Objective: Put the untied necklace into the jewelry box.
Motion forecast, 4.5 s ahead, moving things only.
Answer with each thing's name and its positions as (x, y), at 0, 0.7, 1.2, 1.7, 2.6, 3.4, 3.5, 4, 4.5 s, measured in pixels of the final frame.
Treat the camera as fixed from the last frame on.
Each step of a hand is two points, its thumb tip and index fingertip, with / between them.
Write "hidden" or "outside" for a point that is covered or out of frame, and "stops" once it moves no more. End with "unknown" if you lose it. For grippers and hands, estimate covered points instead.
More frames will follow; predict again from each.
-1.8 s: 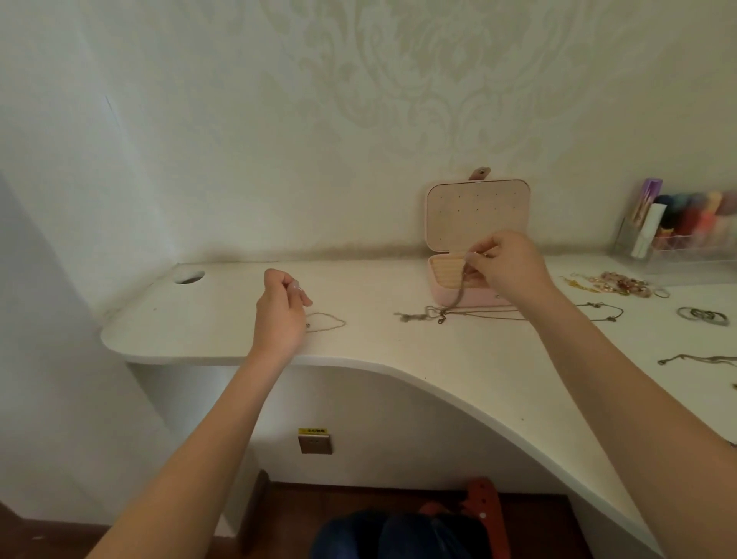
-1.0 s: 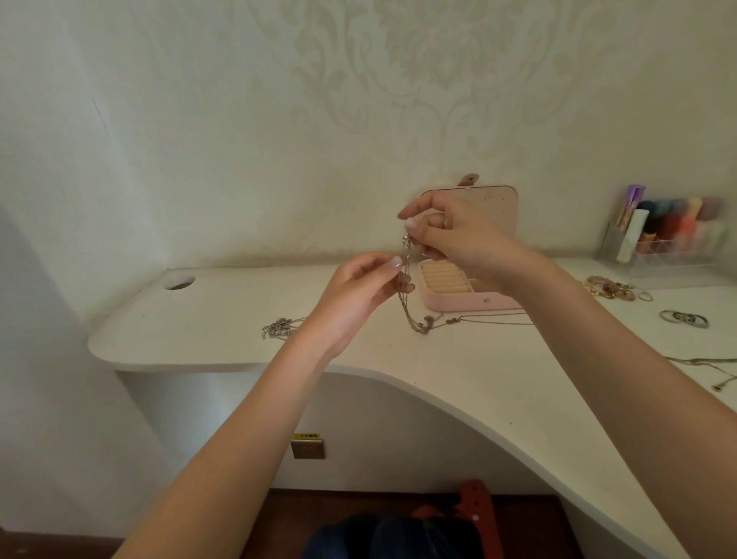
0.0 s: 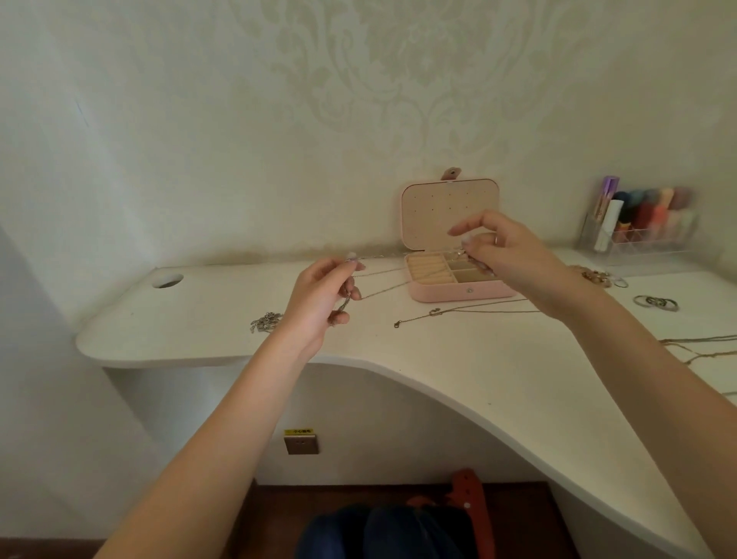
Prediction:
tangled silver necklace with pendant: (397, 274) (406, 275) (412, 285) (431, 300) (477, 312) (452, 278) stops
left hand: (353, 261)/(359, 269) (354, 267)/(363, 285) (370, 274)/(377, 281) (387, 272)/(401, 284) (470, 275)/(479, 284) (401, 273)/(400, 280) (403, 275)/(403, 280) (388, 269)/(399, 292) (392, 283)/(399, 285)
right hand: (461, 237)/(449, 233) (474, 257)/(461, 252) (470, 266)/(458, 264) (485, 264)/(488, 269) (478, 255)/(469, 257) (522, 242)/(513, 246) (522, 243)/(514, 246) (516, 247)/(508, 253) (522, 246)/(513, 251)

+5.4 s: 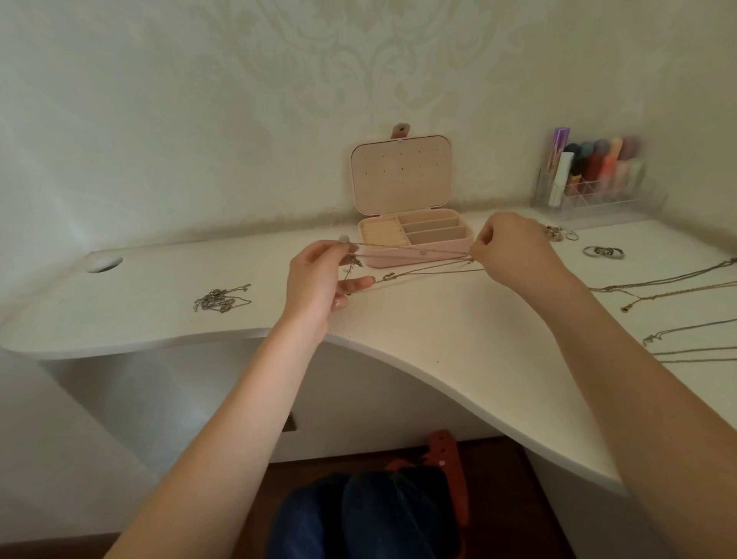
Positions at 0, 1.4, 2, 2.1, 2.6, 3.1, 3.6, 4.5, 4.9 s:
tangled silver necklace with pendant: (397, 257) (386, 293) (392, 290) (391, 291) (393, 297) (385, 290) (388, 290) (379, 301) (377, 304)
left hand: (347, 243)/(357, 252) (379, 254)/(391, 286) (358, 248)/(375, 293) (357, 248)/(373, 295) (387, 268)/(392, 263) (361, 264)/(366, 269) (362, 270)/(365, 277) (364, 270)/(369, 277) (368, 268)/(376, 277)
right hand: (484, 242)/(484, 248) (382, 277)/(379, 272) (397, 249)/(391, 267) (394, 251)/(389, 269) (387, 260)/(391, 263) (393, 254)/(387, 252) (395, 260)/(400, 246) (390, 271)/(394, 244) (371, 283)/(367, 280)

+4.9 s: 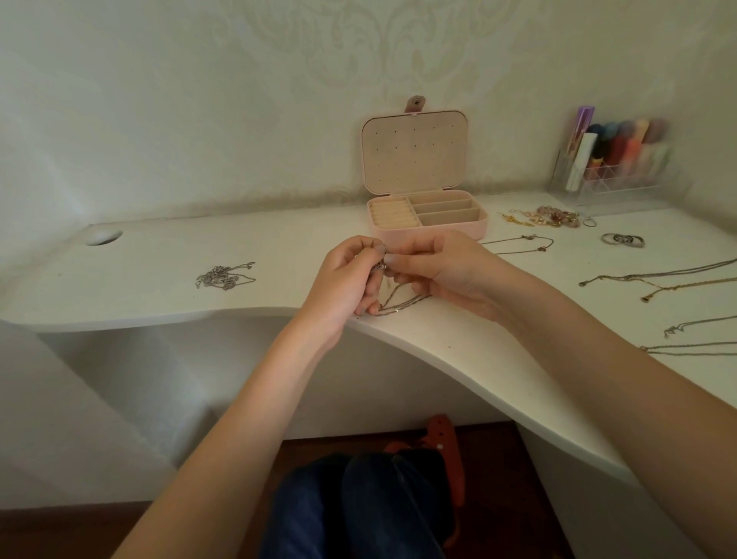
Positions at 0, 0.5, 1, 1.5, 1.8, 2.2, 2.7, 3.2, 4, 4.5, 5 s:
tangled silver necklace with pendant: (387, 286) (400, 277) (398, 280) (400, 278) (374, 288) (378, 280) (433, 285) (414, 269) (397, 250) (394, 252) (399, 266)
left hand: (379, 248)/(388, 257) (386, 266)/(392, 274) (389, 261)/(383, 270) (391, 264)/(405, 265) (373, 243)/(379, 250) (383, 242)/(373, 254) (420, 244)/(416, 235) (375, 233)/(363, 232) (335, 201)/(339, 222) (340, 202)/(349, 234) (343, 198)/(382, 251)
right hand: (382, 264)/(377, 261) (409, 239)/(409, 244) (403, 221)/(426, 241) (401, 234)/(369, 232) (406, 221)/(382, 218) (424, 190)/(412, 208) (419, 190)/(402, 208) (424, 211)/(423, 217) (433, 209)/(434, 218) (444, 192)/(445, 206) (442, 205)/(449, 218)

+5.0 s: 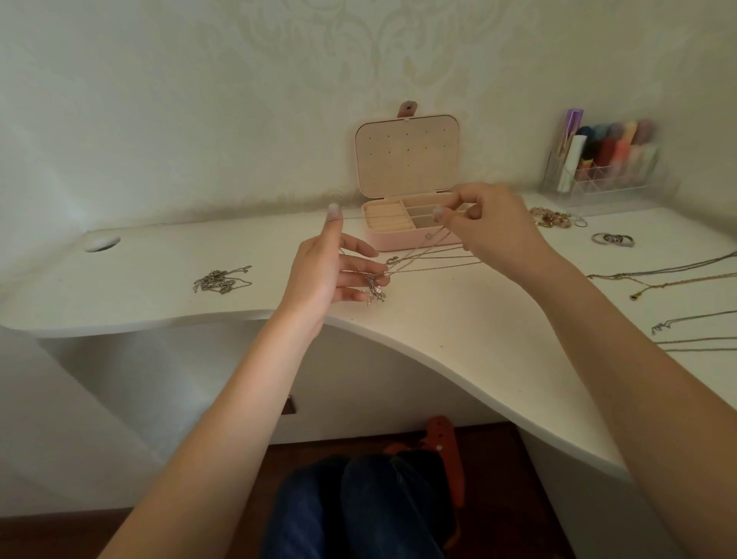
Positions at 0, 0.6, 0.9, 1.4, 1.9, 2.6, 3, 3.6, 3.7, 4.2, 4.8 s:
tangled silver necklace with pendant: (391, 267) (396, 292) (386, 299) (395, 294) (398, 290) (401, 279) (407, 277) (407, 285) (405, 287) (399, 273) (400, 266)
left hand: (335, 202)/(375, 254) (359, 221)/(387, 271) (361, 221)/(382, 271) (356, 226)/(384, 277) (356, 225)/(384, 275) (356, 268)/(379, 263) (400, 264)/(410, 269) (367, 243)/(369, 227) (364, 247)/(368, 226) (338, 220)/(353, 247) (339, 221)/(342, 246)
right hand: (434, 208)/(440, 220) (388, 279)/(388, 274) (376, 296)/(373, 296) (389, 261)/(394, 268) (395, 243)/(394, 254) (400, 217)/(394, 228) (400, 210)/(397, 224) (402, 210)/(401, 226) (404, 210)/(401, 224) (420, 203)/(422, 216) (430, 195)/(430, 211)

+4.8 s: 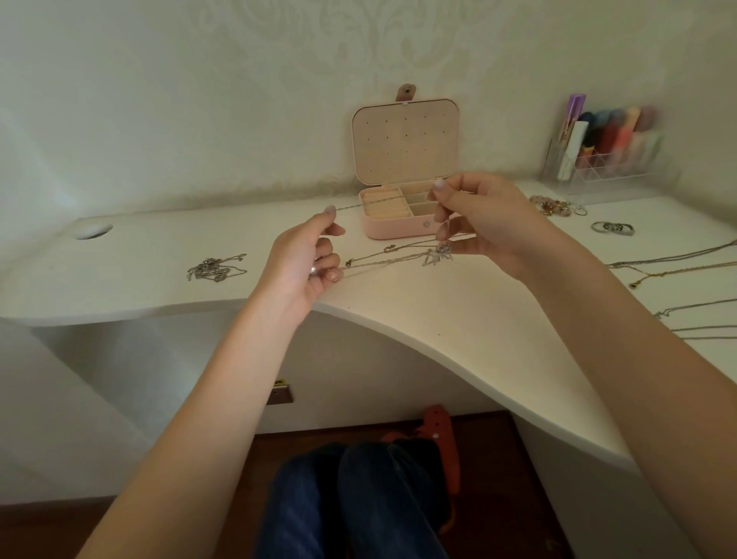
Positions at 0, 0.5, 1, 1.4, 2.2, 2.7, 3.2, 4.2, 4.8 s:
tangled silver necklace with pendant: (397, 254) (402, 266) (425, 266) (427, 274) (428, 284) (425, 284) (429, 283) (438, 286) (438, 297)
left hand: (336, 208)/(338, 233) (375, 250)/(387, 247) (423, 263)/(420, 268) (415, 260)/(427, 260) (432, 288)/(421, 268) (424, 271)/(421, 273) (430, 274)/(433, 271) (440, 307)/(439, 285) (441, 303)/(425, 279)
right hand: (429, 181)/(429, 197) (418, 184)/(415, 202) (422, 188)/(419, 206) (453, 233)/(454, 238) (423, 275)/(420, 271) (426, 281)/(425, 245) (438, 259)/(426, 243) (431, 257)/(432, 248) (417, 272)/(440, 292)

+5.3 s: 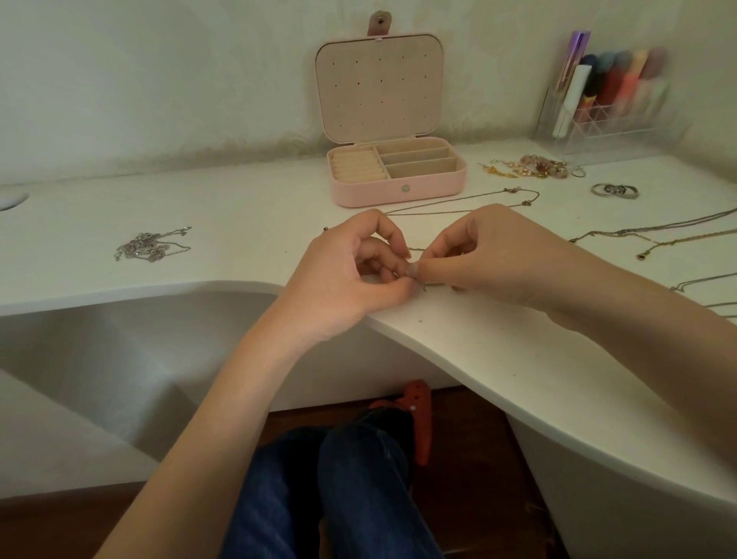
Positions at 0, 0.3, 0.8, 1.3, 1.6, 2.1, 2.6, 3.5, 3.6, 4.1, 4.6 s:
tangled silver necklace with pendant: (418, 272) (426, 271) (425, 269) (426, 271) (427, 271) (431, 275) (429, 274) (423, 256) (424, 254) (415, 266) (403, 257)
left hand: (421, 289)/(404, 260) (419, 289)/(406, 259) (422, 282)/(408, 260) (430, 275)/(409, 254) (429, 287)/(415, 259) (433, 279)/(415, 249) (428, 277)/(412, 248) (424, 267)/(415, 225) (421, 269)/(414, 228) (404, 249)/(415, 231) (388, 229)/(387, 216)
right hand: (402, 267)/(412, 278) (403, 255)/(425, 281) (420, 228)/(428, 253) (416, 253)/(419, 265) (418, 227)/(420, 245) (402, 263)/(420, 269) (401, 243)/(424, 243) (423, 251)/(434, 219) (425, 250)/(437, 214) (424, 244)/(434, 204) (415, 242)/(414, 215)

